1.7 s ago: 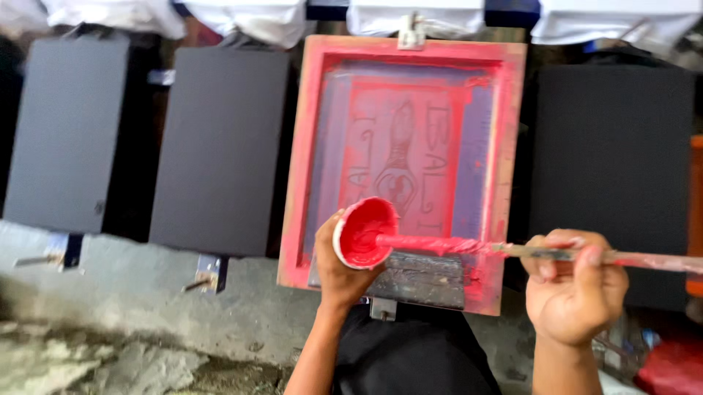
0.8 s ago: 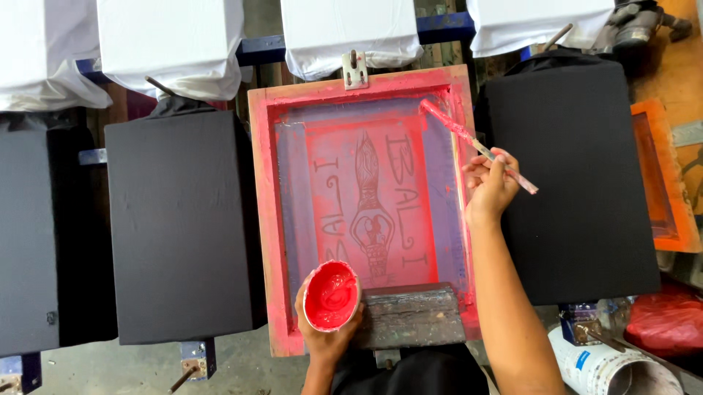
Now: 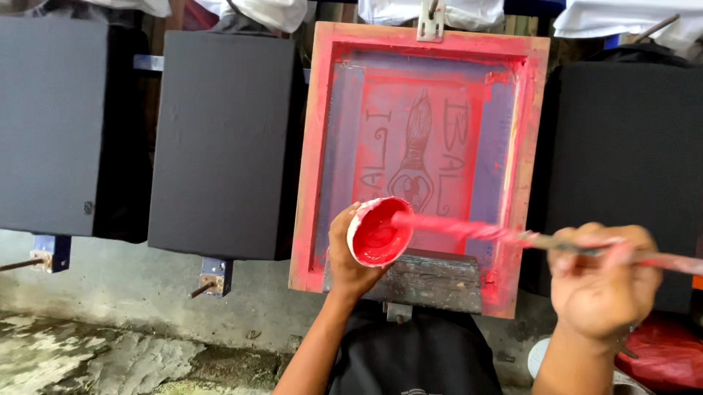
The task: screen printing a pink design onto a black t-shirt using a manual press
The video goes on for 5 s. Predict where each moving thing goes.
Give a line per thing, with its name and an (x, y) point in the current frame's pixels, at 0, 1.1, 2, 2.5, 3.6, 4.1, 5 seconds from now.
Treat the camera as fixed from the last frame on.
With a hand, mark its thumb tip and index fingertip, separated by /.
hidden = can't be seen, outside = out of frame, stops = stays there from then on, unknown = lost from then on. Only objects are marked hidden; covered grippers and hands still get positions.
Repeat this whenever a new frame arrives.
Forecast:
white cup of pink ink: (379, 232) (409, 289) (401, 294) (401, 293) (435, 120) (463, 68) (480, 70)
ink-coated stirring stick: (549, 242) (483, 303) (463, 353) (479, 370) (558, 123) (561, 45) (588, 60)
left hand: (399, 250)/(351, 210) (421, 303)/(386, 264) (417, 319)/(383, 274) (411, 313)/(379, 270) (416, 144)/(421, 100) (436, 86)/(455, 56) (448, 91)/(476, 50)
right hand: (632, 242)/(600, 244) (491, 275)/(468, 306) (468, 305)/(451, 351) (528, 345)/(482, 365) (554, 110)/(535, 119) (564, 34)/(542, 47) (591, 52)/(573, 58)

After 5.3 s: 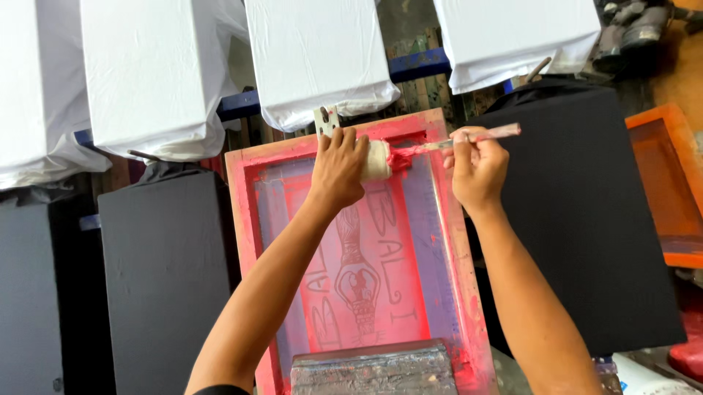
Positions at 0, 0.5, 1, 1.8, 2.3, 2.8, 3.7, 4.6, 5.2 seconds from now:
white cup of pink ink: (372, 160) (335, 163) (288, 177) (293, 178) (302, 166) (272, 169) (314, 162) (311, 172) (295, 169)
ink-coated stirring stick: (456, 143) (407, 137) (351, 150) (364, 162) (381, 171) (419, 153) (390, 167) (396, 151) (379, 167)
left hand: (348, 182)/(365, 143) (315, 186)/(326, 152) (272, 203)/(273, 166) (275, 209)/(277, 157) (287, 193)/(300, 145) (257, 202)/(263, 151) (298, 188)/(313, 140) (294, 205)/(298, 150) (278, 194)/(299, 149)
right hand: (456, 135)/(446, 141) (407, 135)/(400, 141) (352, 144)/(346, 150) (361, 164)/(352, 161) (391, 164)/(381, 167) (426, 145)/(417, 153) (396, 158)/(384, 163) (409, 139)/(398, 142) (391, 157)/(380, 165)

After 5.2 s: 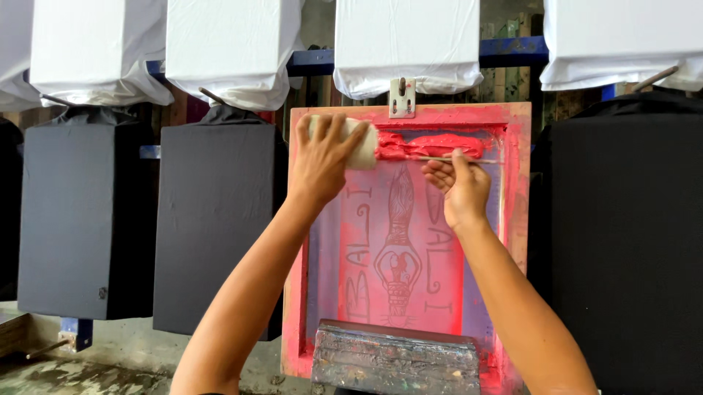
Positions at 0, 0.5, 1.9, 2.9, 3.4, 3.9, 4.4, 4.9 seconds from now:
white cup of pink ink: (356, 144) (333, 146) (342, 147) (315, 217) (325, 290) outside outside outside
ink-coated stirring stick: (439, 158) (480, 157) (509, 154) (439, 223) (357, 303) outside outside outside
left hand: (333, 166)/(366, 124) (309, 169)/(331, 120) (323, 182)/(342, 129) (325, 248)/(285, 204) (328, 315)/(295, 277) outside outside outside
right hand: (455, 151)/(441, 157) (500, 144)/(484, 152) (548, 151)/(528, 159) (489, 232)/(468, 231) (362, 292)/(360, 301) outside outside outside

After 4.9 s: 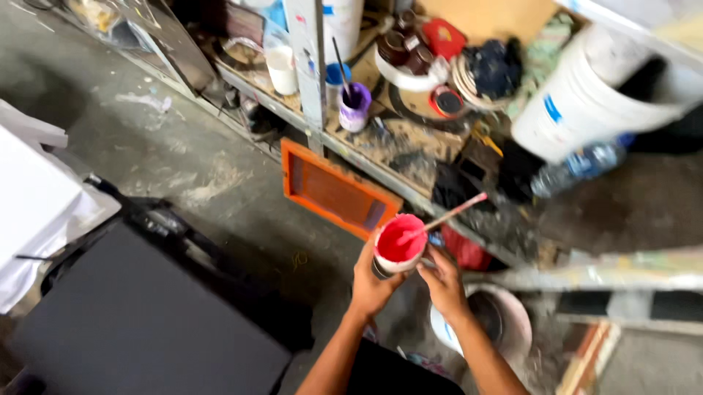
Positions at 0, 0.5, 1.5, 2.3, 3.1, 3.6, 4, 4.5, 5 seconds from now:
white cup of pink ink: (400, 245) (412, 152) hidden hidden hidden hidden hidden hidden hidden
ink-coated stirring stick: (442, 218) (445, 134) hidden hidden hidden hidden hidden hidden hidden
left hand: (407, 268)/(380, 225) (414, 167)/(396, 139) outside outside outside outside outside outside outside
right hand: (415, 261)/(420, 237) (418, 169)/(422, 153) outside outside outside outside outside outside outside

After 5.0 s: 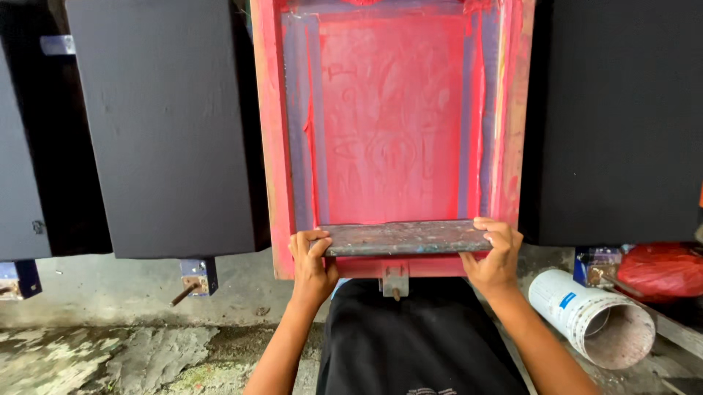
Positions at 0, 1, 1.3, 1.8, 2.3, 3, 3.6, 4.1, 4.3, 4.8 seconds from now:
dark paint-stained squeegee: (404, 238) (406, 88) outside (402, 165) (400, 238) (408, 232) (403, 245) (190, 245) (182, 246) (183, 238)
pink wooden printing screen: (393, 126) (393, 126) (393, 126) (393, 126) (393, 126) (397, 125) (391, 111) (202, 155) (191, 161) (186, 152)
left hand: (329, 250)/(331, 245) (319, 106)/(321, 85) (306, 4)/outside (326, 181)/(326, 169) (329, 246)/(329, 242) (321, 238)/(272, 203) (286, 262)/(228, 217) (71, 252)/(52, 225) (55, 254)/(44, 228) (49, 249)/(41, 223)
right hand: (452, 246)/(482, 242) (453, 92)/(497, 68) outside (448, 163)/(484, 153) (448, 239)/(481, 234) (544, 148)/(527, 148) (547, 93)/(544, 127) (309, 124)/(312, 147) (296, 129)/(301, 158) (223, 156)/(246, 150)

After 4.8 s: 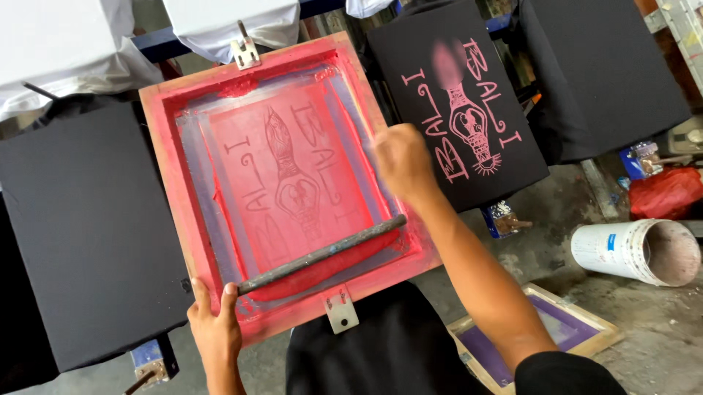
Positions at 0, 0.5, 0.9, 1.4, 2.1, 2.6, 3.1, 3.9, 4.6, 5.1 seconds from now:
dark paint-stained squeegee: (321, 256) (326, 245) (339, 245) (340, 253) (278, 124) (325, 267) (333, 277) (636, 177) (637, 130) (622, 138)
pink wooden printing screen: (297, 187) (297, 181) (296, 182) (294, 182) (297, 182) (296, 186) (314, 195) (607, 108) (588, 62) (575, 63)
left hand: (230, 287)/(198, 280) (341, 306)/(330, 329) (351, 317)/(358, 340) (350, 317)/(354, 339) (348, 316)/(337, 340) (219, 305)/(176, 295) (242, 311)/(212, 293) (601, 170)/(541, 163) (622, 130)/(563, 136) (593, 149)/(551, 141)
right hand: (386, 138)/(384, 140) (323, 259)/(321, 242) (331, 263)/(326, 252) (333, 266)/(327, 253) (282, 132)/(273, 123) (322, 277)/(326, 274) (437, 198)/(435, 223) outside outside/(684, 95) (702, 85)/(676, 95)

